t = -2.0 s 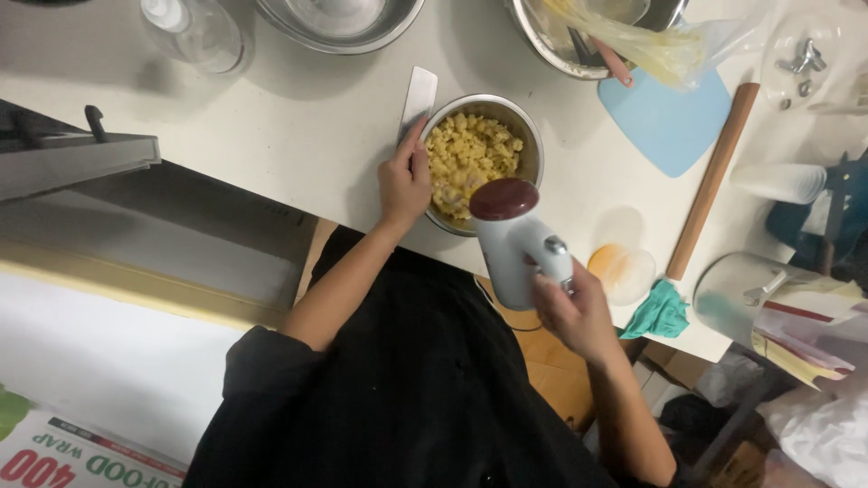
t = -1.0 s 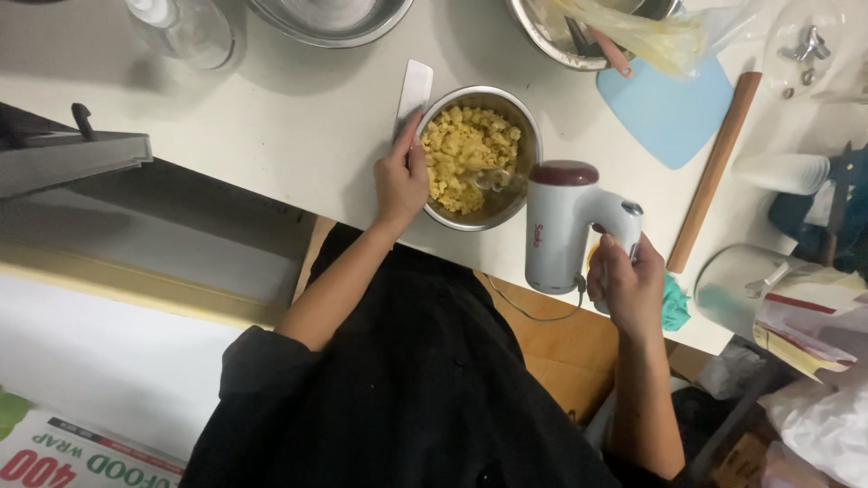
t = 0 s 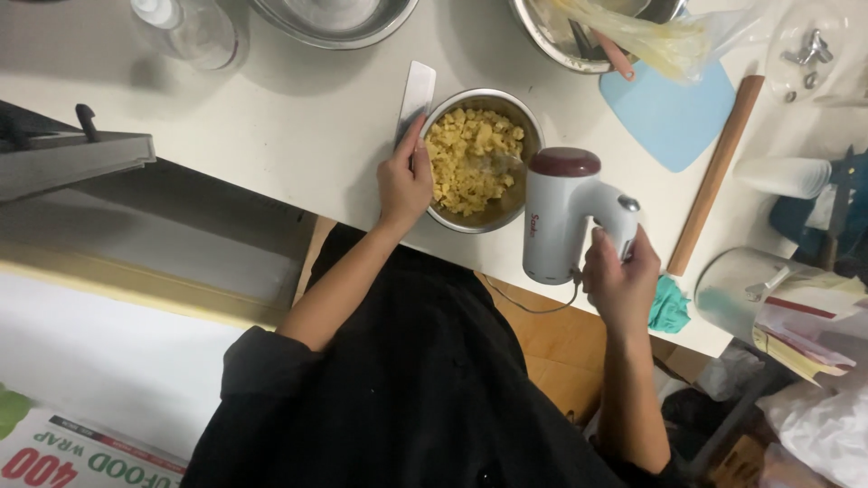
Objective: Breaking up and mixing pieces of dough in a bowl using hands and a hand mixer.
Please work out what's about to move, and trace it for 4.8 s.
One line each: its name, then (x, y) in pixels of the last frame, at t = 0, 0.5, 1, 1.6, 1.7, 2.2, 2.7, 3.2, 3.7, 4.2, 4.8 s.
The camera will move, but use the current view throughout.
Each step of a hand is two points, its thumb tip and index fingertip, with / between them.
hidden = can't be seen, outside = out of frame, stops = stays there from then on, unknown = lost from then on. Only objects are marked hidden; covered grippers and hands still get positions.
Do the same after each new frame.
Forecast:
white hand mixer with maroon cap: (568, 213) (550, 182) (523, 176) (506, 221) (506, 225) (522, 240) (526, 254) (555, 246) (568, 223) (545, 196) (559, 216)
right hand: (595, 230)/(593, 227) (579, 195)/(577, 196) (544, 196)/(543, 193) (527, 248)/(523, 238) (530, 254)/(523, 244) (546, 269)/(537, 262) (549, 282)/(543, 274) (578, 274)/(576, 270) (594, 239)/(589, 240) (572, 216)/(572, 215) (581, 240)/(581, 235)

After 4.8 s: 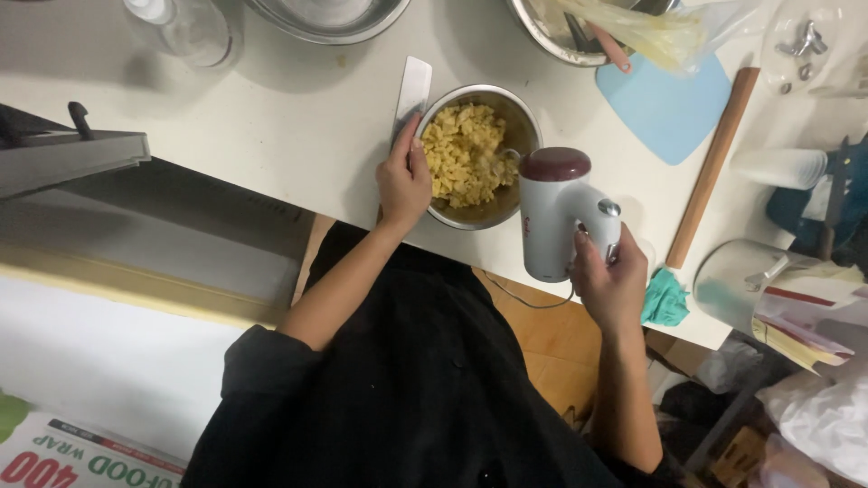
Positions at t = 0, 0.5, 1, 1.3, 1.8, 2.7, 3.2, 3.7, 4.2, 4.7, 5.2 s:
white hand mixer with maroon cap: (560, 211) (548, 245) (513, 228) (517, 198) (522, 182) (514, 241) (552, 235) (556, 200) (517, 198) (528, 245) (565, 238)
right hand: (583, 235)/(583, 231) (569, 269)/(565, 267) (537, 257)/(535, 253) (539, 224)/(538, 218) (544, 199)/(540, 197) (537, 271)/(534, 265) (576, 259)/(576, 252) (581, 218)/(578, 216) (543, 218)/(539, 211) (550, 269)/(548, 262) (586, 266)/(586, 259)

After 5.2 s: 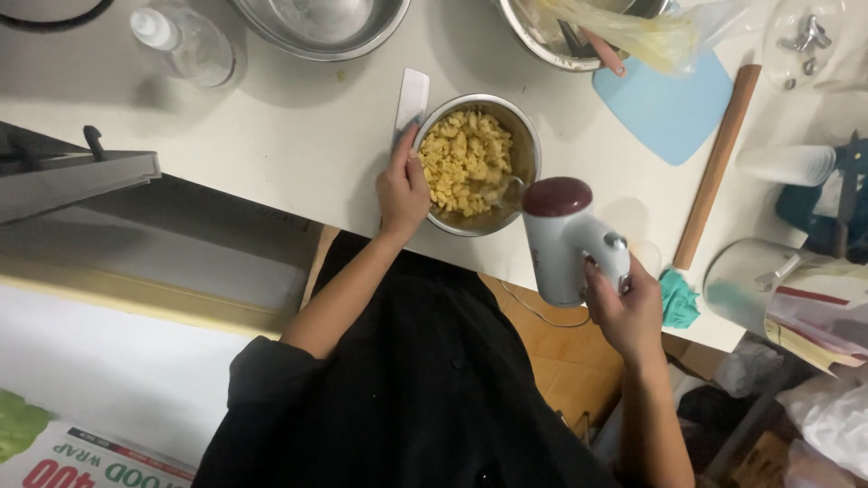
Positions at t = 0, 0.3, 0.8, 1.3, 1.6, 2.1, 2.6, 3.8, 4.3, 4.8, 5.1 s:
white hand mixer with maroon cap: (567, 240) (560, 241) (559, 227) (561, 218) (549, 205) (545, 201) (512, 198) (572, 233) (572, 212) (541, 209) (546, 202)
left hand: (413, 152)/(413, 125) (411, 152)/(412, 125) (447, 175)/(464, 137) (420, 141)/(423, 115) stops
right hand: (589, 267)/(589, 260) (583, 271)/(583, 262) (585, 251)/(582, 248) (586, 247)/(584, 242) (575, 234)/(573, 230) (569, 232)/(569, 228) (541, 225)/(541, 215) (595, 266)/(597, 257) (592, 250)/(594, 243) (566, 239)/(565, 233) (570, 236)/(571, 228)

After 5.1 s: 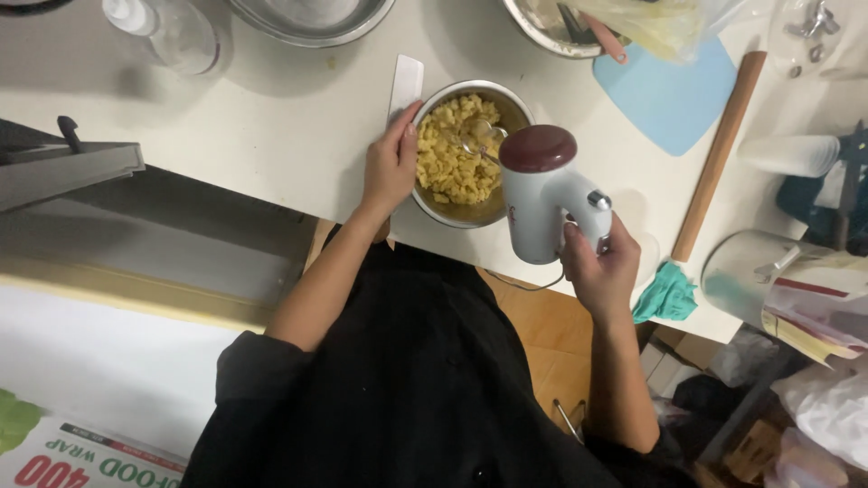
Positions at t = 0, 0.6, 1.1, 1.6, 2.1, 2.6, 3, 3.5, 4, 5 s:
white hand mixer with maroon cap: (545, 192) (539, 177) (554, 218) (533, 250) (513, 210) (533, 188) (510, 215) (532, 245) (538, 254) (556, 247)
right hand: (569, 228)/(570, 219) (562, 201)/(562, 196) (574, 241)/(572, 240) (555, 275)/(552, 276) (533, 242)/(532, 245) (552, 214)/(547, 222) (529, 254)/(529, 256) (551, 282)/(553, 288) (556, 291)/(556, 295) (573, 275)/(573, 280)

